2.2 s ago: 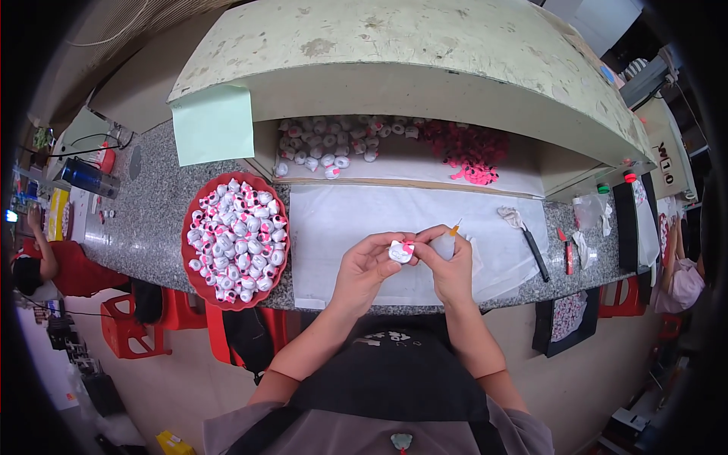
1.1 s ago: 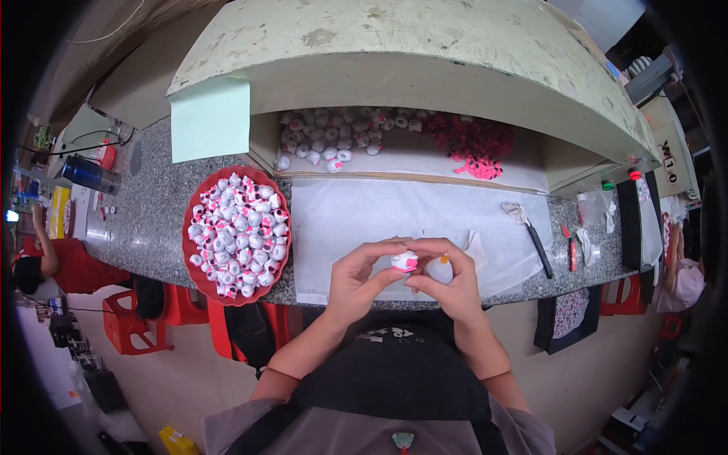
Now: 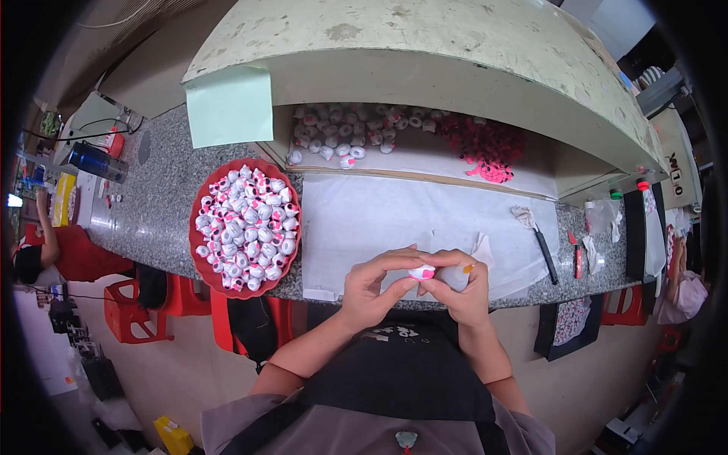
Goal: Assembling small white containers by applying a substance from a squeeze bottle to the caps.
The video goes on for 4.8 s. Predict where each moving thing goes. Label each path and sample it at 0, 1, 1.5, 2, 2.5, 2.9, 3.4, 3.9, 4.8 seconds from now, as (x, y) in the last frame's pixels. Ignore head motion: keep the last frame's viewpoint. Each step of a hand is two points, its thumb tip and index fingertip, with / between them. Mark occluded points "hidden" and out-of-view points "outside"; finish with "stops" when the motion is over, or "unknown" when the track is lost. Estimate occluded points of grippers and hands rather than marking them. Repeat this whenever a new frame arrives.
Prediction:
squeeze bottle with orange needle tip: (454, 276) (475, 259) (504, 270) (505, 321) (475, 334) (481, 333) (478, 338) (475, 335) (495, 198)
white toy head with pink bow: hidden hidden (405, 177) (420, 261) (422, 268) (423, 268) (426, 269) (427, 272) (366, 221)
left hand: (414, 284)/(421, 265) (317, 191)/(310, 166) (405, 183)/(409, 173) (418, 278)/(421, 255) (420, 283)/(420, 253) (421, 285)/(421, 254) (423, 286)/(424, 256) (422, 290)/(431, 261) (369, 238)/(357, 204)
right hand: (425, 283)/(423, 259) (454, 268)/(467, 224) (499, 281)/(501, 264) (482, 336)/(521, 311) (439, 346)/(487, 334) (450, 342)/(493, 334) (448, 347)/(492, 338) (444, 344)/(488, 335) (489, 198)/(495, 183)

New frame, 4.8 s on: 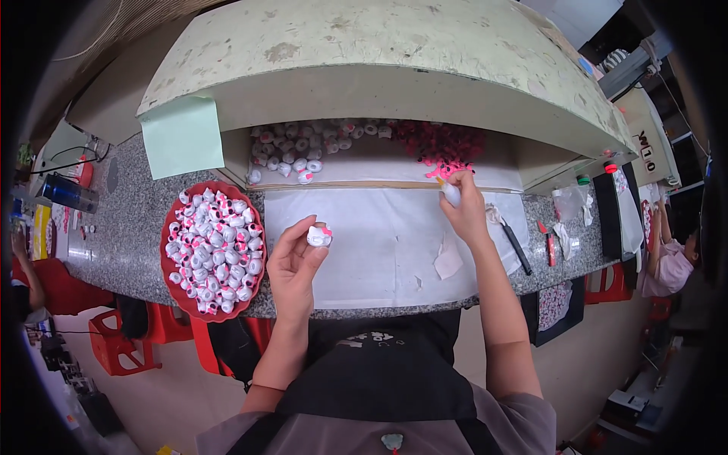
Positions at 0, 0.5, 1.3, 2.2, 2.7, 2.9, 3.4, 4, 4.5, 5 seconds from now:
squeeze bottle with orange needle tip: (452, 195) (440, 195) (456, 227) (417, 279) (421, 287) (423, 286) (429, 295) (418, 268) (458, 266) (483, 290)
white toy head with pink bow: (320, 235) (342, 236) (349, 245) (380, 277) (384, 290) (385, 289) (394, 300) hidden hidden hidden
tiny pink toy sunglasses: hidden hidden (424, 223) (385, 285) hidden hidden hidden hidden hidden hidden
left hand: (324, 252)/(309, 219) (347, 254)/(337, 225) (352, 262)/(344, 235) (374, 290)/(374, 272) (382, 301)/(380, 283) (383, 300)/(380, 282) (390, 314)/(391, 297) (245, 254)/(228, 237) (354, 140)/(355, 125) (371, 280)/(369, 251)
right hand: (445, 195)/(450, 179) (438, 199)/(438, 186) (426, 230)/(434, 225) (385, 292)/(389, 263) (384, 303)/(388, 280) (387, 303)/(389, 279) (392, 314)/(398, 292) (396, 287)/(394, 240) (457, 280)/(455, 253) (482, 298)/(495, 276)

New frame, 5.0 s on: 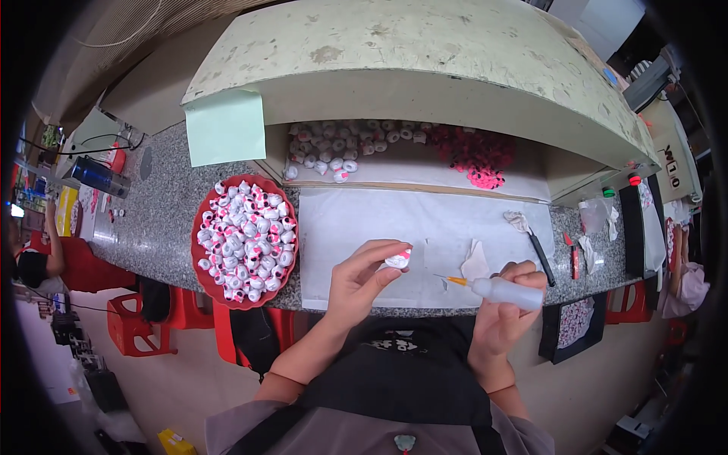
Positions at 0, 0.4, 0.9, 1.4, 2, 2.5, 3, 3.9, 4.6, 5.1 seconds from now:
squeeze bottle with orange needle tip: (506, 292) (461, 330) (463, 333) (460, 335) (461, 333) (460, 331) (476, 188) (449, 263) (437, 276) (439, 283)
white toy head with pink bow: (398, 259) (403, 271) (403, 272) (408, 275) (409, 277) (408, 274) (341, 230) (388, 252) (395, 270) (403, 284)
tiny pink toy sunglasses: hidden hidden hidden hidden hidden hidden hidden (407, 267) (395, 278) hidden
left hand: (399, 276)/(400, 248) (402, 289)/(401, 257) (402, 289)/(401, 257) (408, 293)/(407, 261) (409, 294)/(410, 265) (407, 291)/(410, 265) (345, 246)/(326, 216) (387, 267)/(381, 241) (391, 286)/(392, 262) (397, 296)/(399, 278)
right hand: (505, 299)/(519, 280) (428, 345)/(471, 328) (433, 345)/(472, 330) (431, 348)/(472, 335) (432, 345)/(468, 331) (432, 345)/(470, 328) (471, 194)/(476, 177) (417, 272)/(423, 265) (406, 283)/(416, 260) (402, 297)/(412, 277)

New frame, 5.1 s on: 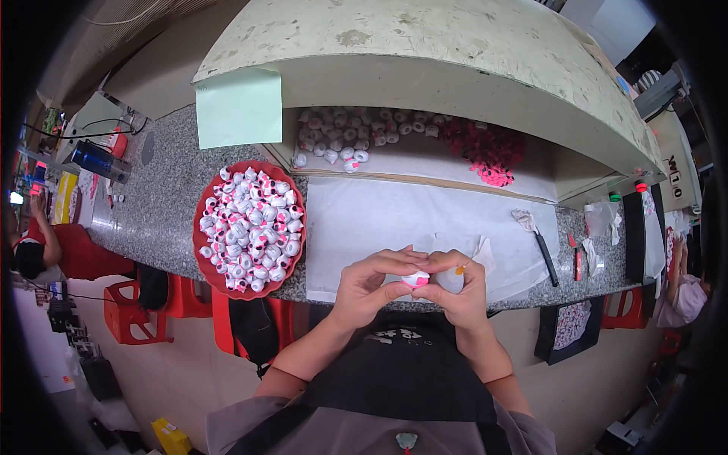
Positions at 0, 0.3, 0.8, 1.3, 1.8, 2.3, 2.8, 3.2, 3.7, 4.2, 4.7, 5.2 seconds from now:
squeeze bottle with orange needle tip: (450, 279) (445, 278) (409, 255) (469, 263) (494, 266) (504, 276) (492, 325) (478, 326) (481, 326) (481, 330) (476, 329) (488, 214)
white toy head with pink bow: hidden hidden hidden hidden hidden (440, 199) (424, 256) (426, 258) (427, 261) (429, 263) (386, 237) (346, 213)
left hand: (408, 290)/(412, 272) (406, 290)/(410, 274) (314, 248)/(310, 236) (427, 144)/(434, 132) (434, 149)/(440, 140) (440, 209)/(446, 189) (422, 273)/(420, 235) unknown
right hand: (413, 292)/(423, 272) (412, 295)/(419, 276) (385, 270)/(379, 235) (462, 275)/(470, 255) (489, 274)/(494, 256) (498, 286)/(504, 264) (460, 342)/(503, 321) (446, 337)/(488, 325) (451, 338)/(491, 328) (452, 338)/(491, 328) (448, 339)/(484, 329) (475, 216)/(485, 203)

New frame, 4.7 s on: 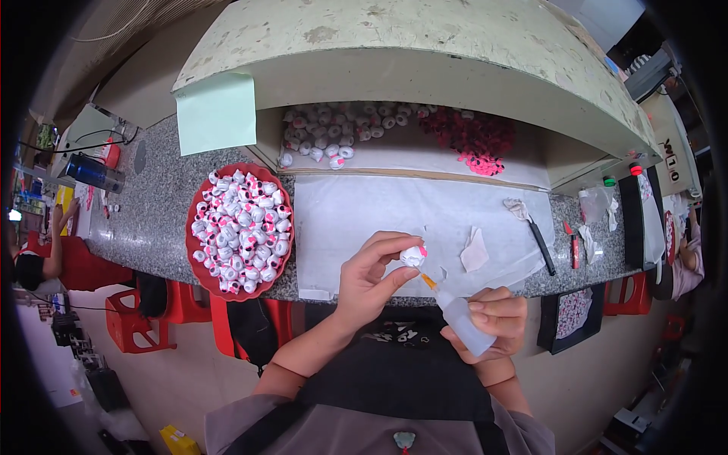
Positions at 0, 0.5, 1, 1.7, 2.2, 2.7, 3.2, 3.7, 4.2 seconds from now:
squeeze bottle with orange needle tip: (465, 322) (478, 203) (439, 159) (471, 252) (458, 258) (448, 268) (453, 273) stops
white toy head with pink bow: (370, 230) (330, 208) (324, 213) (399, 237) (411, 247) (412, 263) (418, 274) stops
tiny pink toy sunglasses: hidden hidden hidden (433, 252) (412, 257) (415, 271) (415, 274) (414, 277) (414, 280)
right hand: (438, 332)/(473, 321) (464, 206)/(474, 193) (447, 164)/(446, 152) (439, 255)/(444, 249) (423, 259)/(428, 255) (416, 277)/(418, 251) (419, 288)/(422, 266) (420, 283)/(425, 264) (418, 283)/(421, 260)

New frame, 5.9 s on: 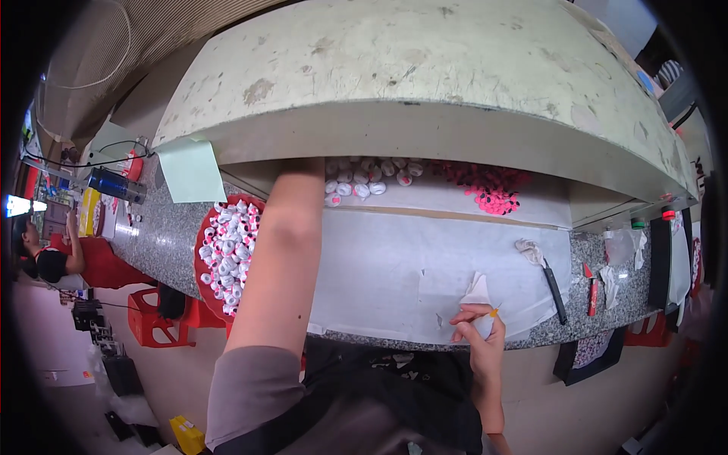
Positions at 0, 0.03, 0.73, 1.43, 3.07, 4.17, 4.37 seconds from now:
squeeze bottle with orange needle tip: (483, 325) (481, 326) (470, 333) (496, 362) (427, 410) (484, 310) (483, 219)
white toy head with pink bow: hidden hidden hidden (383, 312) hidden (326, 282) (330, 281)
left hand: (338, 113)/(325, 98) (334, 113)/(320, 97) (426, 167)/(423, 152) (384, 326)/(388, 297) unknown
right hand: (463, 327)/(465, 310) (460, 326)/(462, 310) (459, 341)/(471, 320) (482, 372)/(508, 350) (395, 416)/(434, 417) (466, 311)/(491, 301) (478, 227)/(482, 206)

